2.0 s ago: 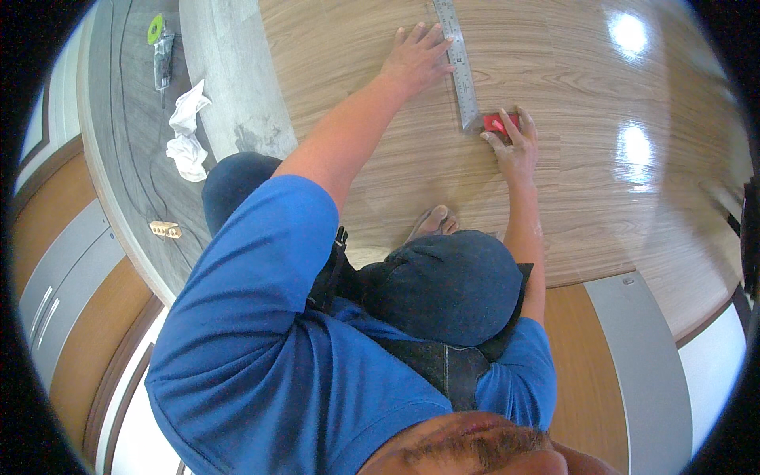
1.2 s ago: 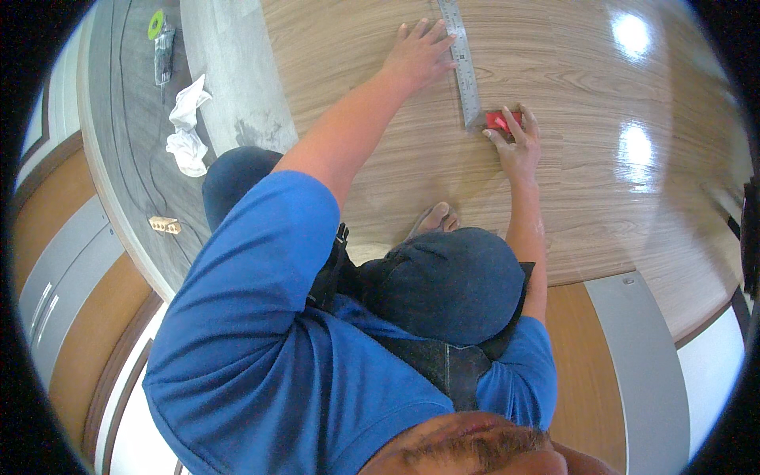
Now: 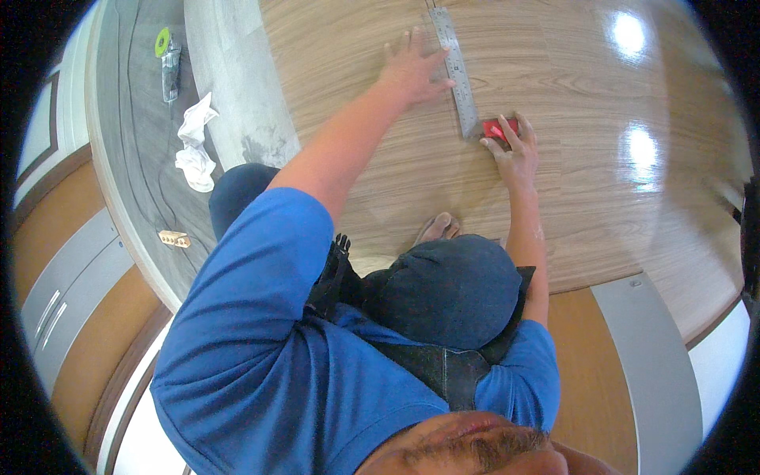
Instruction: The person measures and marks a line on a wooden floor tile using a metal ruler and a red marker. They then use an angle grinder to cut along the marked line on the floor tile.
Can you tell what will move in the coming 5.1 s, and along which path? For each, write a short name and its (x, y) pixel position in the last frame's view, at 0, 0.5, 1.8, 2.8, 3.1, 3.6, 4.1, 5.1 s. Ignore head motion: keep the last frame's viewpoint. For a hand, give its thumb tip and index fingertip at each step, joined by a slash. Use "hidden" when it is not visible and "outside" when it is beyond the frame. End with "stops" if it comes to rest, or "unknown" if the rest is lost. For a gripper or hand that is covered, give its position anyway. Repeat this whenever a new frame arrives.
red marking pencil: (498, 132) (498, 133) (484, 142) (485, 141) (484, 140) (485, 139) (476, 139) (481, 143)
right hand: (484, 142)/(500, 117) (484, 142)/(500, 117) (466, 148)/(477, 123) (469, 146)/(474, 123) (469, 146)/(473, 122) (471, 145)/(473, 123) (463, 151)/(474, 126) (467, 143)/(482, 128)

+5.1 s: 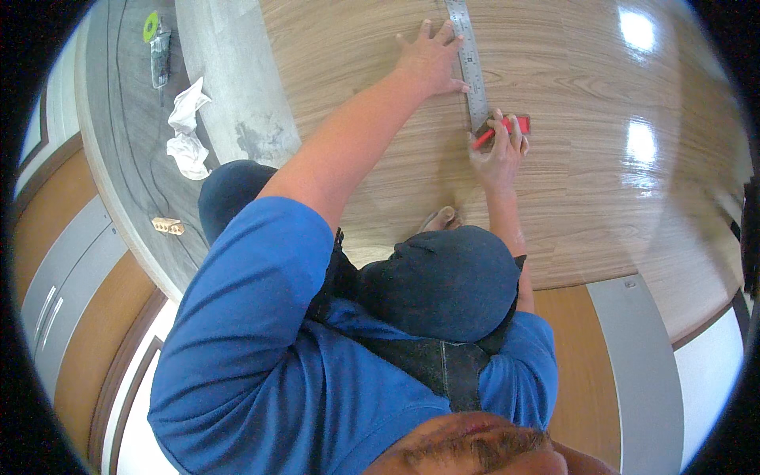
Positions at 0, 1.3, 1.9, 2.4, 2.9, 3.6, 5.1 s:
red marking pencil: (487, 135) (483, 133) (482, 133) (481, 134) (486, 152) (477, 151) (473, 141)
right hand: (472, 134)/(489, 121) (473, 133)/(485, 118) (473, 133)/(484, 118) (473, 132)/(485, 118) (474, 146)/(481, 127) (471, 143)/(474, 131) (466, 134)/(468, 119)

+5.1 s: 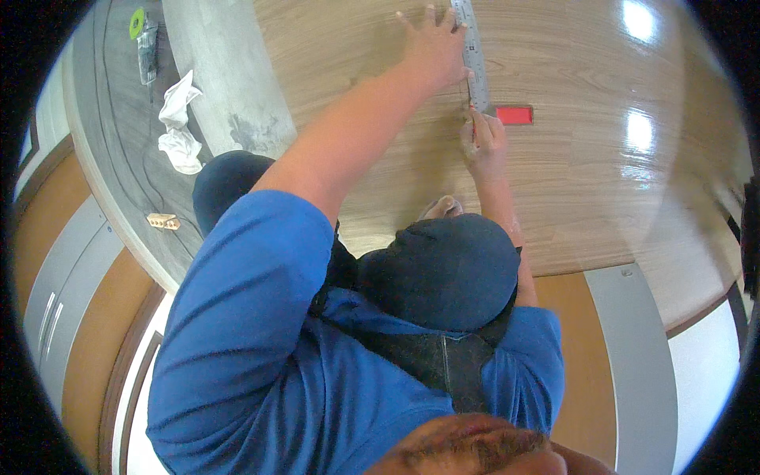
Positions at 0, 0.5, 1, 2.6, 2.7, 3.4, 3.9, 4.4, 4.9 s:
metal square ruler with red handle: (476, 68) (476, 64) (473, 66) (542, 130) (532, 138) (509, 132) (457, 105) (447, 53) (497, 69)
red marking pencil: (474, 128) (471, 111) (470, 115) (529, 167) (524, 169) (522, 170) (528, 166) (519, 164) (515, 153)
left hand: (468, 67)/(462, 22) (467, 64)/(458, 21) (463, 62)/(457, 23) (447, 138)/(452, 98) (462, 175)/(482, 138) (464, 183)/(480, 158) (433, 170)/(437, 146) (436, 119)/(431, 96) (473, 132)/(473, 106)
right hand: (467, 120)/(469, 106) (466, 105)/(469, 91) (464, 109)/(466, 95) (496, 155)/(520, 150) (489, 161)/(514, 150) (503, 176)/(512, 155) (514, 163)/(524, 152) (508, 164)/(526, 148) (504, 143)/(510, 130)

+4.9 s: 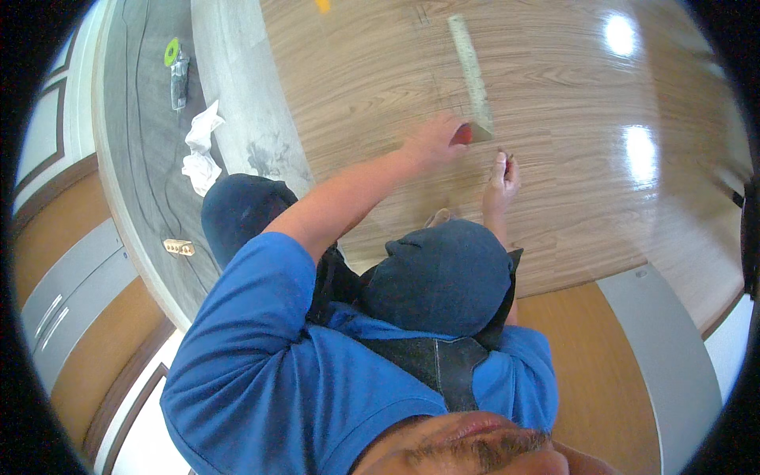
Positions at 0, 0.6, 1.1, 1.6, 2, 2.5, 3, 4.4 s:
metal square ruler with red handle: (476, 89) (460, 81) stops
red marking pencil: (507, 167) (475, 133) (477, 134) (492, 134) (488, 131) hidden hidden hidden
left hand: (463, 150)/(461, 126) (457, 135)/(459, 121) (441, 89)/(451, 55) stops
right hand: (495, 158)/(500, 148) (478, 139)/(472, 112) (483, 139)/(471, 117) (497, 137)/(492, 114) (499, 135)/(485, 112) (497, 130)/(479, 112) (497, 132)/(481, 113) (502, 134)/(481, 111)

